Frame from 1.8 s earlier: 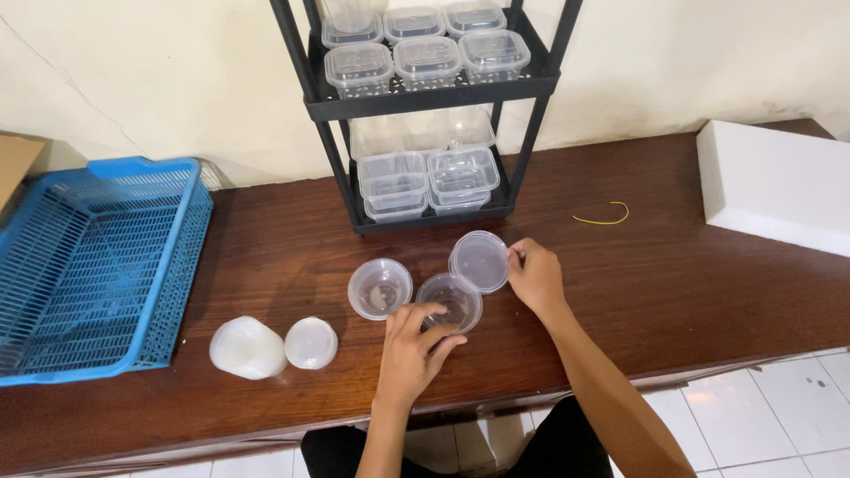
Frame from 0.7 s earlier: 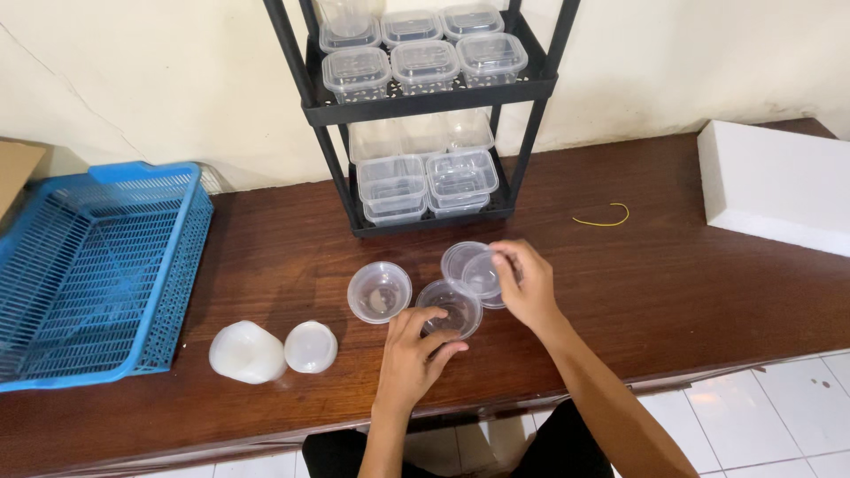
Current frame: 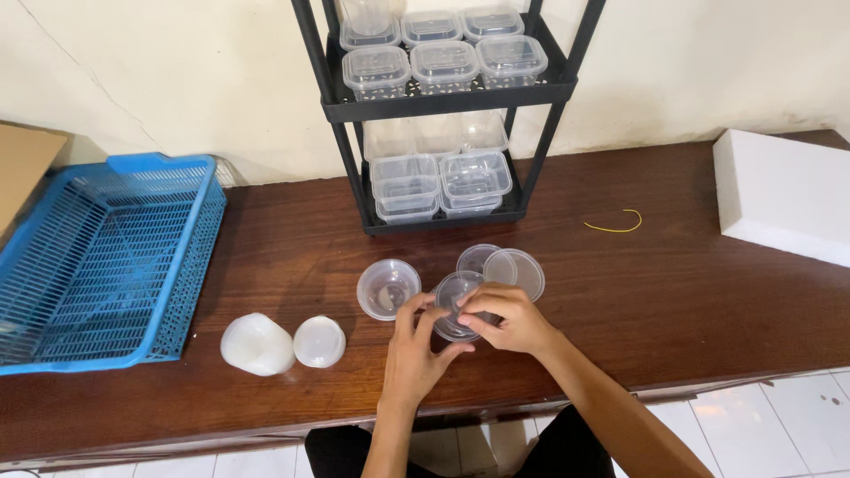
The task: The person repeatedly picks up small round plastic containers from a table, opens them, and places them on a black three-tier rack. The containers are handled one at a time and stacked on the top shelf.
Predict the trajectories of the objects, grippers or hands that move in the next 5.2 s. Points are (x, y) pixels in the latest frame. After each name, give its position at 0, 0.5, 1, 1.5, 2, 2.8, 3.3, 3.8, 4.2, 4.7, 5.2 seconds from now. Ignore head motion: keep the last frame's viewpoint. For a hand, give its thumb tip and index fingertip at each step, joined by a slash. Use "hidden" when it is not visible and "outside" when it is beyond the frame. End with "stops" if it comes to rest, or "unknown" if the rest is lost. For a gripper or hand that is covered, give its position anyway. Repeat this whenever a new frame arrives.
clear round plastic bowl: (457, 312) (462, 313) (466, 308) (471, 296) (480, 308) (485, 301) (487, 297) (478, 293) (481, 329) (479, 335) (479, 292)
clear round plastic lid: (462, 299) (462, 309) (468, 305) (472, 292) (481, 305) (485, 298) (488, 295) (479, 290) (481, 328) (480, 331) (480, 286)
left hand: (473, 348)/(444, 311) (472, 348)/(441, 331) (478, 361)/(443, 311) (441, 278)/(457, 279) (453, 285)/(463, 284) (467, 291)/(466, 277) (479, 294)/(471, 274) (463, 289)/(458, 272) (453, 312)/(439, 308) (489, 376)/(439, 320) (490, 341)/(428, 276)
right hand: (460, 321)/(465, 314) (483, 278)/(487, 268) (480, 287)/(462, 283) (491, 272)/(475, 273) (498, 269)/(479, 279) (506, 261)/(489, 271) (506, 258)/(491, 272) (503, 258)/(490, 263) (507, 308)/(500, 302) (499, 368)/(504, 306) (504, 328)/(504, 264)

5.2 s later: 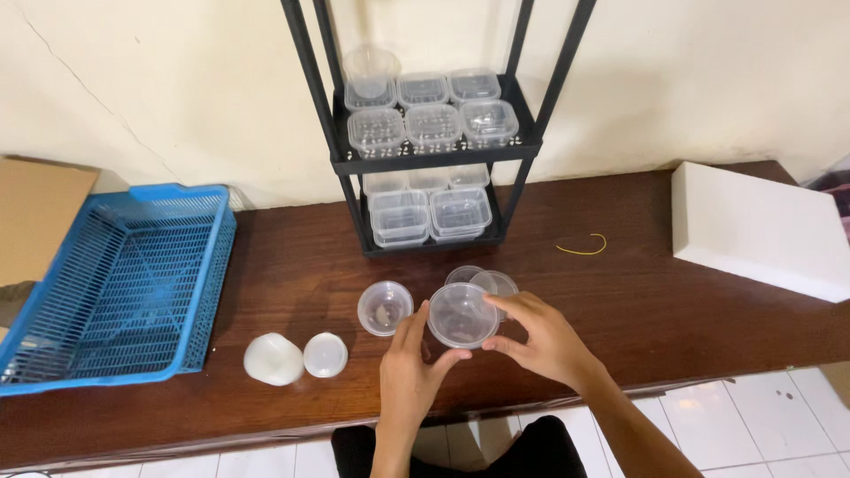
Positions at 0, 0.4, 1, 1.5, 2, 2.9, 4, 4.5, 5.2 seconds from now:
clear round plastic bowl: (464, 319) (475, 277) (509, 76) outside outside outside hidden hidden hidden
clear round plastic lid: (464, 315) (476, 271) (512, 52) outside outside outside hidden hidden hidden
clear round plastic bowl: (385, 308) (385, 308) (385, 308) (385, 308) (385, 308) (385, 308) (385, 308) (385, 308) (408, 314)
left hand: (473, 356)/(423, 303) (484, 330)/(418, 259) (499, 151)/(436, 88) outside outside outside (463, 229)/(461, 219) (423, 335)/(391, 276) (427, 340)/(400, 289)
right hand: (484, 346)/(484, 294) (510, 324)/(505, 257) (579, 130)/(567, 51) outside outside outside (509, 230)/(502, 217) (482, 316)/(490, 280) (485, 326)/(491, 305)

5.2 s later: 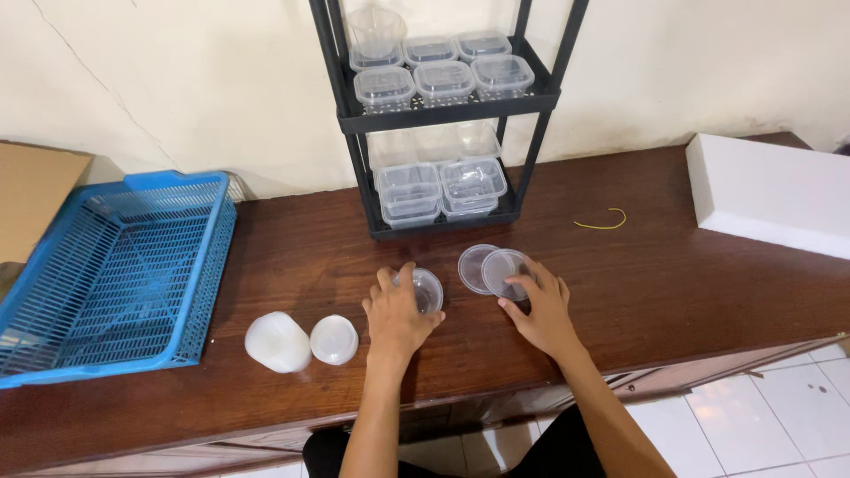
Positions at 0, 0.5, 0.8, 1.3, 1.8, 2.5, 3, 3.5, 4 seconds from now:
clear round plastic bowl: (418, 291) (431, 282) (498, 341) (478, 316) (479, 315) (476, 318) (481, 309) (477, 315) (482, 318)
clear round plastic lid: (507, 274) (519, 268) (523, 271) (529, 285) (491, 313) (477, 318) (481, 307) (477, 315) (481, 318)
left hand: (440, 320)/(409, 265) (454, 311)/(424, 249) (522, 377)/(498, 309) (502, 343)/(465, 280) (508, 351)/(442, 276) (461, 314)/(448, 284) (468, 312)/(462, 289) (450, 306)/(462, 292) (460, 308)/(462, 289)
right hand: (503, 306)/(508, 283) (516, 290)/(525, 275) (543, 281)/(543, 272) (555, 272)/(543, 273) (499, 288)/(498, 296) (491, 293)/(488, 296) (504, 289)/(498, 288) (505, 296)/(497, 294) (511, 293)/(501, 294)

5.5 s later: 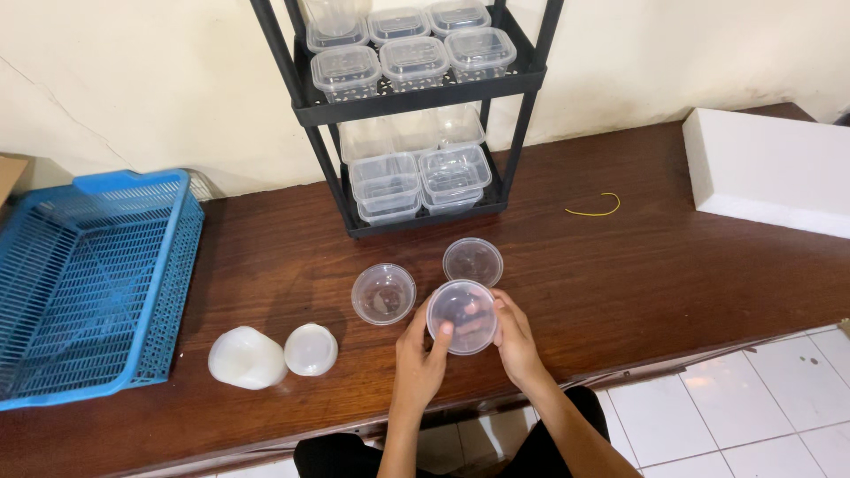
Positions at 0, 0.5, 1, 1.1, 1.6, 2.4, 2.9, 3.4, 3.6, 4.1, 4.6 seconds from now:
clear round plastic bowl: (462, 319) (467, 313) (457, 319) (460, 326) (470, 333) (470, 312) (537, 170) outside hidden outside outside
clear round plastic lid: (462, 316) (468, 308) (457, 316) (460, 325) (470, 332) (470, 308) (538, 156) outside hidden outside outside
left hand: (451, 319)/(440, 291) (474, 340)/(441, 292) (430, 321)/(438, 299) (433, 322)/(444, 304) (438, 318)/(439, 313) (468, 349)/(425, 297) (520, 253)/(446, 183) outside outside outside outside
right hand: (499, 298)/(474, 291) (502, 298)/(475, 291) (495, 303)/(475, 301) (495, 305)/(471, 302) (492, 311)/(486, 304) (482, 350)/(486, 282) (565, 226)/(549, 143) outside outside outside outside

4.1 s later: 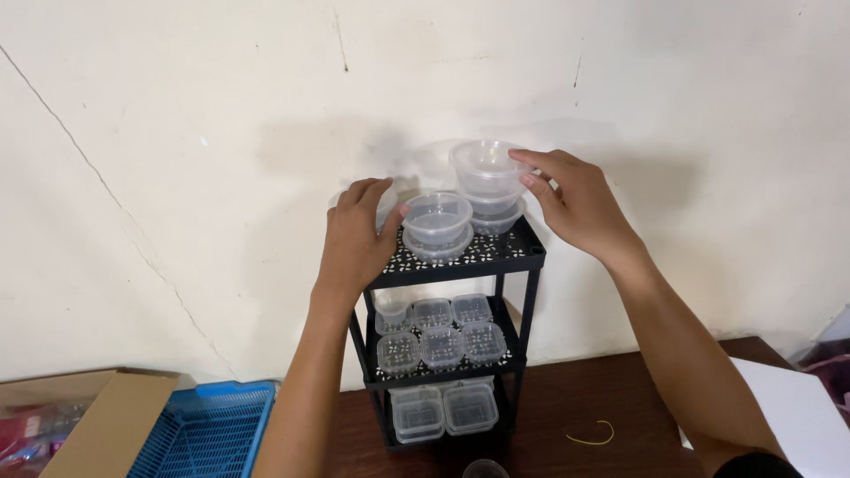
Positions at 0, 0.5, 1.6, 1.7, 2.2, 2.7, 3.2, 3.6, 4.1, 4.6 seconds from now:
clear round plastic lid: (485, 470) (485, 470) (485, 470) (485, 470) (485, 470) (485, 470) (487, 477) outside (489, 471) outside
left hand: (406, 204)/(392, 178) (465, 171)/(465, 150) (479, 262)/(481, 251) (483, 301)/(483, 290) (455, 473)/(450, 449) outside/(401, 470) outside outside outside outside
right hand: (522, 179)/(511, 154) (512, 172)/(503, 154) (524, 282)/(523, 255) (520, 318)/(517, 290) (492, 460)/(489, 440) outside/(480, 460) outside outside outside outside

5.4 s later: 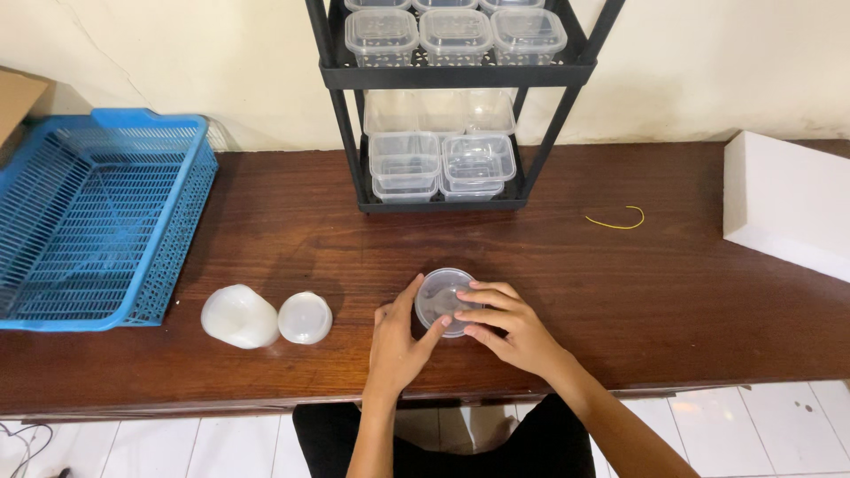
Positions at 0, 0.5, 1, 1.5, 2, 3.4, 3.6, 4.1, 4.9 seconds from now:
clear round plastic bowl: (446, 304) (450, 304) (447, 302) (447, 310) (449, 314) (479, 331) (483, 334) (490, 326) (502, 307)
clear round plastic lid: (446, 301) (450, 302) (448, 301) (448, 309) (450, 314) (476, 329) (479, 332) (485, 323) (496, 303)
left hand: (449, 321)/(417, 280) (430, 306)/(417, 274) (421, 301)/(421, 270) (466, 328)/(429, 279) (459, 322)/(426, 285) (457, 293)/(463, 304) (462, 295)/(465, 306) (455, 297)/(466, 290) (469, 295)/(465, 280)
right hand: (465, 335)/(456, 317) (467, 330)/(459, 316) (466, 327)/(466, 300) (477, 318)/(474, 287) (480, 309)/(479, 289) (489, 293)/(483, 300) (487, 293)/(474, 300) (511, 282)/(496, 292) (518, 281)/(504, 280)

